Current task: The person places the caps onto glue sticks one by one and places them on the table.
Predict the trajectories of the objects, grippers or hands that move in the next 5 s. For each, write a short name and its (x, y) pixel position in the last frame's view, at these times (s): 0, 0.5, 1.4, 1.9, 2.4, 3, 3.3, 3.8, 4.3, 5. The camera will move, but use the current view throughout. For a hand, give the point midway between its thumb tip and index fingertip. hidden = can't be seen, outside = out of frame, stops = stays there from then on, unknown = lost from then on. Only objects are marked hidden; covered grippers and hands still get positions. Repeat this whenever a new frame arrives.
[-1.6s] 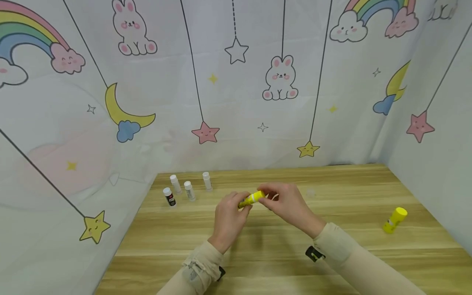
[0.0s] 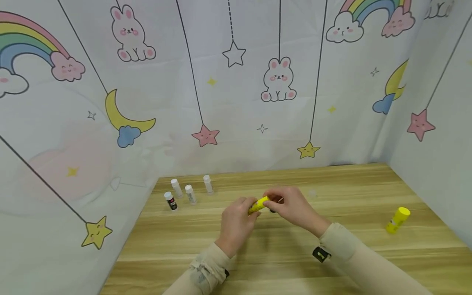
yellow glue stick: (254, 208) (266, 216) (284, 226) (293, 230) (304, 231) (323, 235) (334, 238) (354, 239) (365, 237) (377, 228)
yellow cap: (263, 202) (277, 207) (293, 215) (303, 219) (314, 221) (332, 224) (343, 227) (362, 227) (374, 226) (385, 218)
left hand: (254, 206) (244, 194) (227, 182) (219, 179) (216, 175) (212, 173) (210, 173) (207, 175) (210, 173) (216, 185)
right hand: (258, 202) (271, 205) (286, 214) (294, 217) (305, 218) (322, 221) (333, 223) (351, 224) (361, 224) (371, 215)

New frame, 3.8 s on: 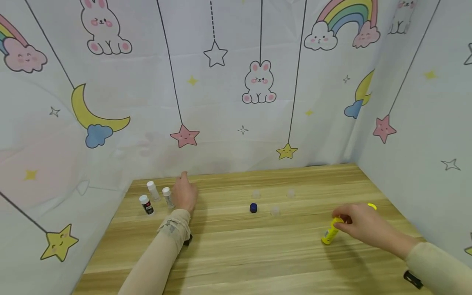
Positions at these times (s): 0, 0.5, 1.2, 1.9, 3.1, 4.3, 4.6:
yellow glue stick: (330, 234) (340, 232) (351, 223) stops
yellow cap: (337, 223) (347, 222) (356, 213) (356, 211) hidden (356, 212) (356, 212)
left hand: (186, 176) (189, 175) (196, 187) (197, 183) (194, 181) (192, 186) (193, 186)
right hand: (326, 220) (335, 220) (344, 212) (344, 209) (310, 194) (271, 200) (268, 204)

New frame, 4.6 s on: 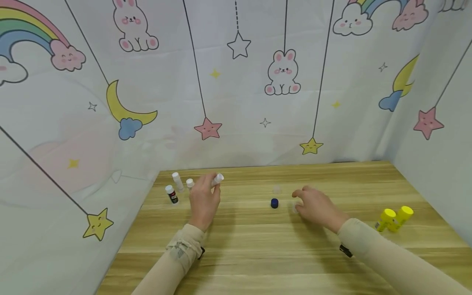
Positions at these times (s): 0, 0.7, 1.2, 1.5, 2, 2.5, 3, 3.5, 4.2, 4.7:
white glue stick: (217, 180) (218, 183) (222, 183) (224, 183) (227, 185) (232, 187) (238, 190) (244, 192) (250, 196) (254, 199)
clear plastic cap: (295, 206) (295, 207) (295, 206) (294, 203) (287, 201) (280, 199) (277, 198) (274, 197) (269, 198) (268, 197)
left hand: (215, 179) (218, 182) (221, 182) (223, 183) (226, 185) (231, 186) (237, 189) (243, 192) (249, 196) (253, 199)
right hand: (289, 200) (288, 206) (288, 205) (286, 202) (278, 200) (272, 199) (270, 198) (266, 197) (262, 197) (261, 196)

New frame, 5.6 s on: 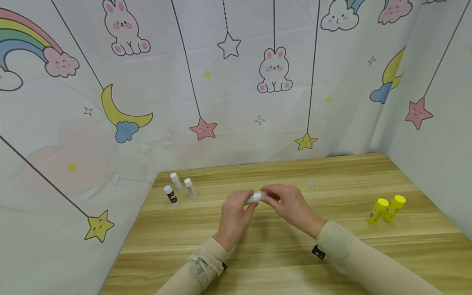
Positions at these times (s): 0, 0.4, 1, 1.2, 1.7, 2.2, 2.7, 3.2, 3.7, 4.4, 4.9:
white glue stick: (253, 198) (253, 199) (254, 200) (254, 200) (256, 201) (254, 201) (260, 210) (265, 214) (274, 215) (288, 217) (300, 219)
clear plastic cap: (263, 195) (263, 196) (261, 196) (260, 196) (261, 197) (262, 197) (270, 202) (276, 205) (284, 207) (297, 209) (309, 210)
left hand: (252, 198) (252, 199) (253, 200) (254, 201) (255, 202) (253, 198) (230, 187) (218, 183) (206, 180) (194, 178) (190, 178)
right hand: (256, 194) (257, 196) (255, 196) (255, 196) (255, 197) (257, 197) (263, 202) (268, 205) (276, 205) (288, 208) (300, 208)

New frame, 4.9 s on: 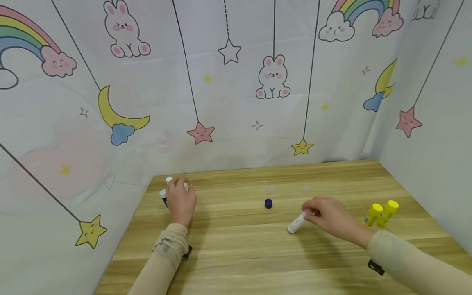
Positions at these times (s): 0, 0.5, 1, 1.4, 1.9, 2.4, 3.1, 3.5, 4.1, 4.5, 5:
white glue stick: (297, 223) (308, 225) (317, 227) (324, 228) (332, 227) (341, 224) (355, 222) stops
clear plastic cap: (306, 214) (318, 216) (328, 217) (335, 218) (343, 218) (352, 215) (362, 212) (363, 210) hidden hidden hidden
white glue stick with gray label: (185, 188) (184, 188) (183, 188) (183, 188) (183, 188) (183, 187) (185, 188) (187, 188) (189, 189) (194, 190) (197, 193)
left hand: (187, 182) (184, 182) (182, 183) (184, 188) (186, 189) (186, 189) (187, 189) (188, 189) (189, 189) (195, 190) (196, 193)
right hand: (297, 212) (309, 214) (319, 216) (325, 218) (332, 218) (340, 215) (349, 213) (350, 211) (330, 200) (308, 189) (293, 187)

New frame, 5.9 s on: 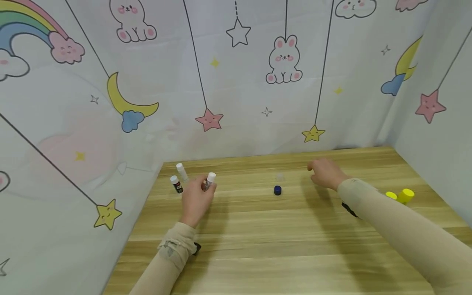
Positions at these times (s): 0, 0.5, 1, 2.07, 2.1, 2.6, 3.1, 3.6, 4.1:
white glue stick with gray label: (209, 181) (210, 181) (211, 180) (220, 181) (220, 181) (225, 181) (236, 185) (242, 190) (246, 193)
clear plastic cap: (313, 175) (312, 175) (311, 176) (295, 179) (294, 179) (291, 180) (285, 182) (278, 184) (271, 186)
left hand: (210, 179) (211, 180) (213, 178) (220, 178) (221, 179) (226, 180) (235, 185) (242, 189) (246, 193)
right hand: (304, 172) (307, 174) (307, 175) (287, 179) (287, 179) (283, 180) (277, 183) (272, 183) (266, 185)

